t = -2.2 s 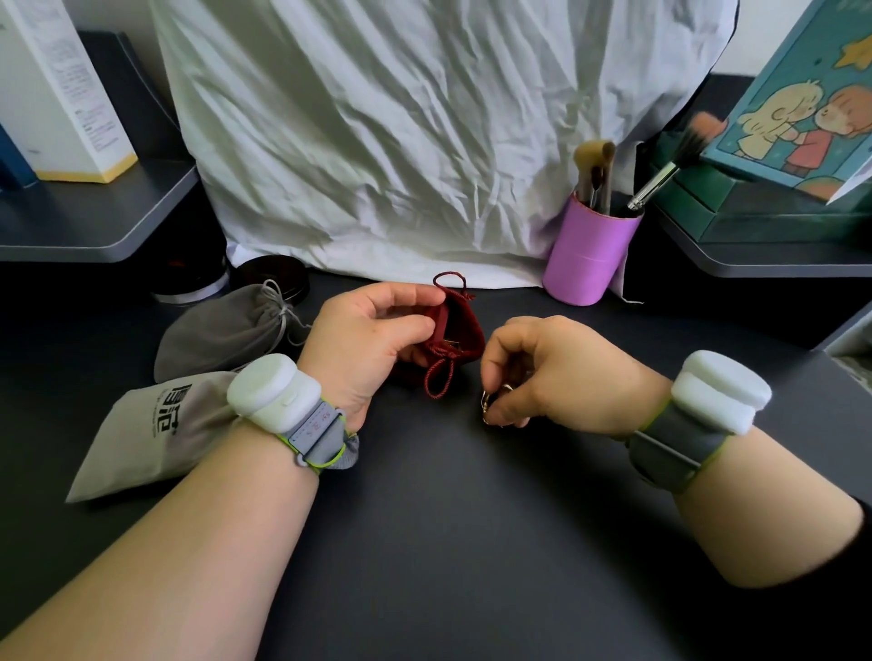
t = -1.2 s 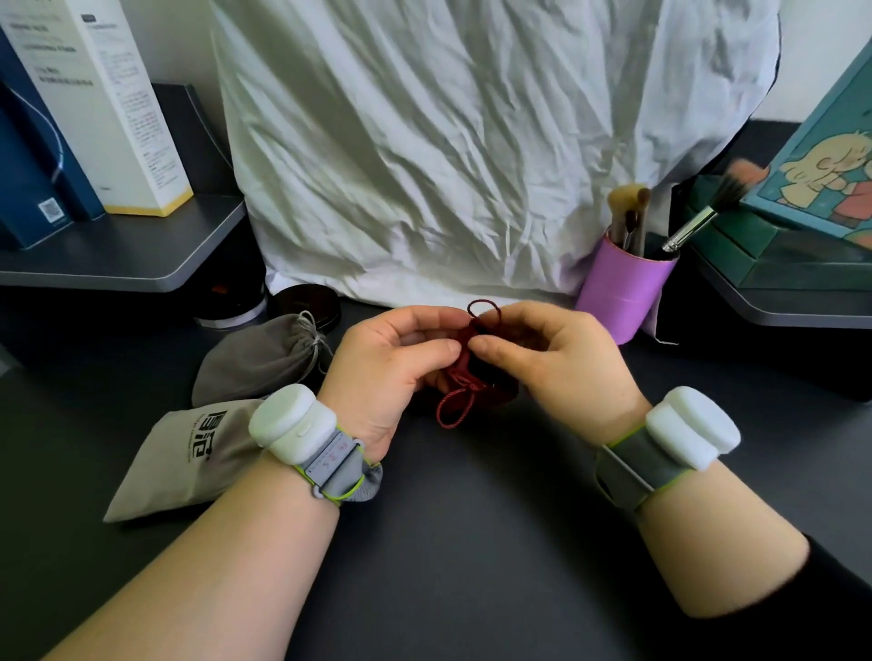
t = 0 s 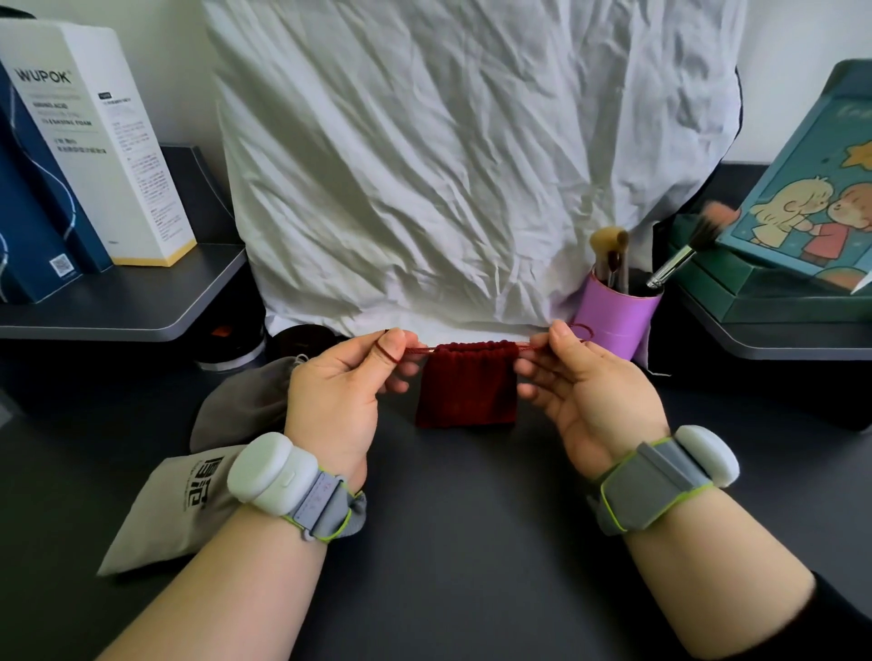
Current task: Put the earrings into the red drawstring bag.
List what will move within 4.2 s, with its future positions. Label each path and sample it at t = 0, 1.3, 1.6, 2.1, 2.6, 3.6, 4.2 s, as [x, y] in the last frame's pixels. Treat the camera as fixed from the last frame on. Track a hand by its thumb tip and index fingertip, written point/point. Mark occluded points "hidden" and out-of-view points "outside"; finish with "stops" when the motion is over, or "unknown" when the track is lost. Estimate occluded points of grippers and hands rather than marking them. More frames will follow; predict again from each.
red drawstring bag: [467, 386] [474, 422] [493, 449] [482, 454] [498, 440] [490, 440] [479, 439]
left hand: [398, 332]/[418, 336] [422, 365]/[464, 374] [491, 427]/[504, 410] [506, 428]/[492, 434] [464, 384]/[466, 386] [483, 409]/[478, 398] [446, 412]/[450, 410]
right hand: [547, 323]/[531, 339] [485, 359]/[478, 386] [479, 362]/[475, 375] [464, 367]/[460, 385] [496, 362]/[488, 377] [499, 358]/[499, 389] [468, 401]/[459, 412]

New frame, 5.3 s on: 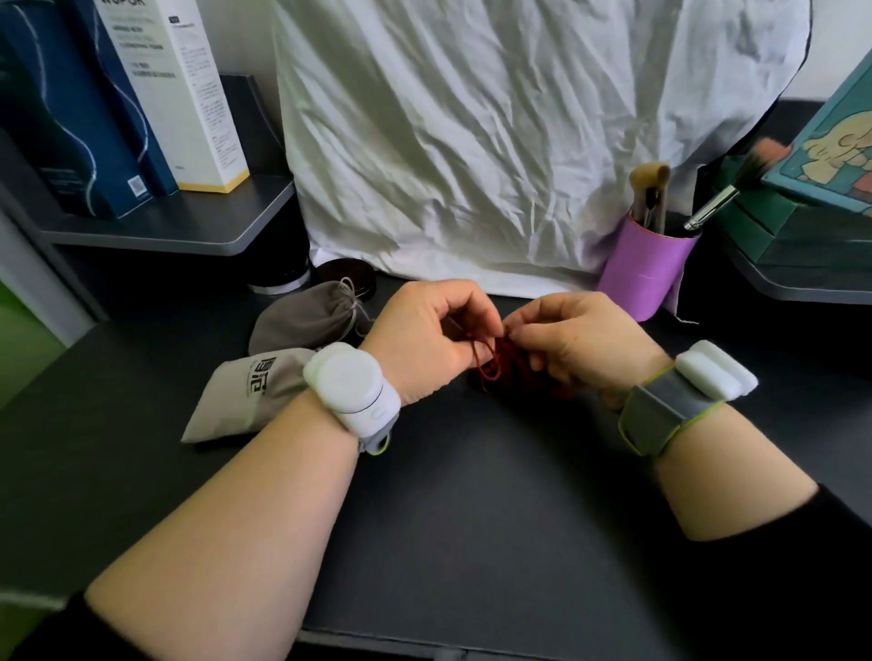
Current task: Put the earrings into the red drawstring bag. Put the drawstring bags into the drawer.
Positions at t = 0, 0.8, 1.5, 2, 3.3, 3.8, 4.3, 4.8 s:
red drawstring bag: [529, 373] [504, 382] stops
light beige printed drawstring bag: [248, 391] [248, 391] [248, 391] [248, 391] [248, 391] [248, 391] [262, 396] [241, 415]
white drawer with wooden knob: hidden outside [205, 644] outside outside stops
left hand: [483, 353]/[495, 336] [250, 519]/[242, 498] [205, 628]/outside outside outside [214, 476]/[204, 435] [291, 424]/[280, 353] [255, 414]/[253, 388]
right hand: [509, 332]/[504, 335] [337, 501]/[331, 504] outside/[175, 655] outside outside [234, 461]/[215, 475] [331, 346]/[307, 314] [346, 378]/[315, 344]

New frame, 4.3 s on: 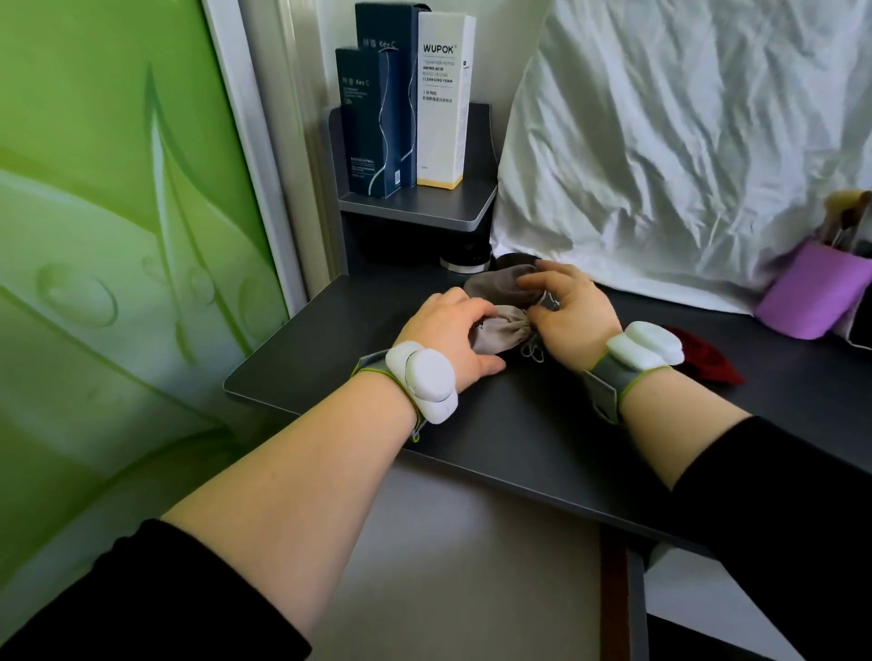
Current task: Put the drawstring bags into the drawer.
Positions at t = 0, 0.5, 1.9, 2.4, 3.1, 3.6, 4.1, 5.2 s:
red drawstring bag: [699, 354] [699, 354] [699, 354] [699, 354] [699, 354] [657, 357] [641, 373] outside
light beige printed drawstring bag: [490, 331] [485, 338] [323, 618] [298, 622] outside stops
dark grey drawstring bag: [504, 285] [502, 300] [455, 645] outside outside stops
left hand: [506, 358]/[499, 305] [484, 344]/[481, 326] [347, 510]/[368, 508] [304, 524]/[335, 509] [482, 441]/[499, 436] [587, 410]/[592, 383] [600, 418]/[589, 354] outside/[502, 627]
right hand: [537, 306]/[518, 280] [541, 336]/[514, 307] [440, 541]/[433, 542] [406, 591]/[390, 577] [521, 466]/[507, 464] [658, 378]/[648, 322] [644, 381]/[624, 353] [534, 655]/[500, 620]

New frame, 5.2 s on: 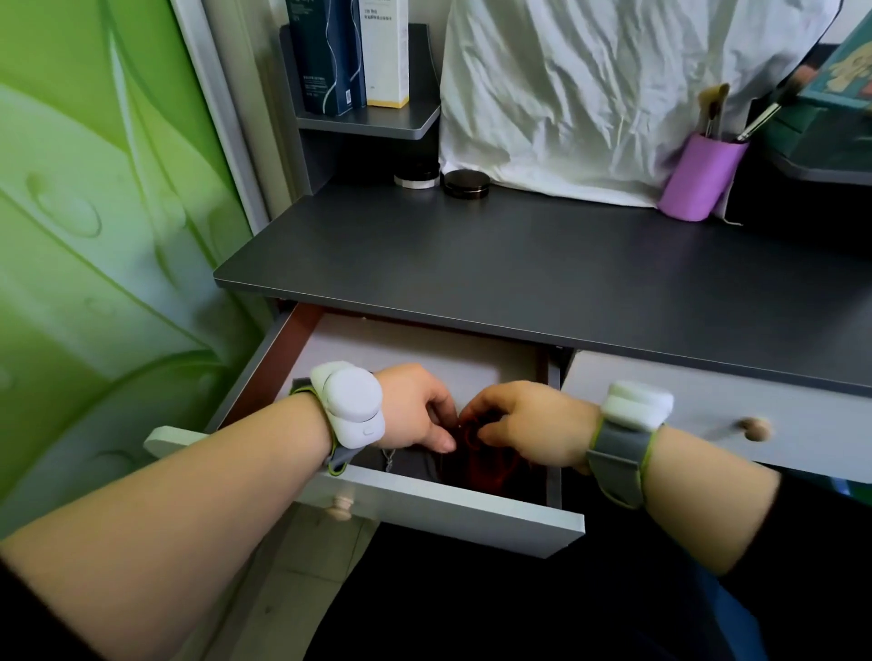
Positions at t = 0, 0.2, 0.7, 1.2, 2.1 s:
white drawer with wooden knob: [381, 496] [381, 496] [384, 505] [387, 479] [420, 370]
left hand: [454, 445]/[458, 426] [445, 448]/[451, 430] [391, 509]/[396, 479] [396, 453]/[395, 442] [422, 340]/[429, 290]
right hand: [480, 432]/[456, 418] [478, 431]/[458, 414] [435, 488]/[437, 478] [445, 459]/[447, 454] [469, 339]/[463, 299]

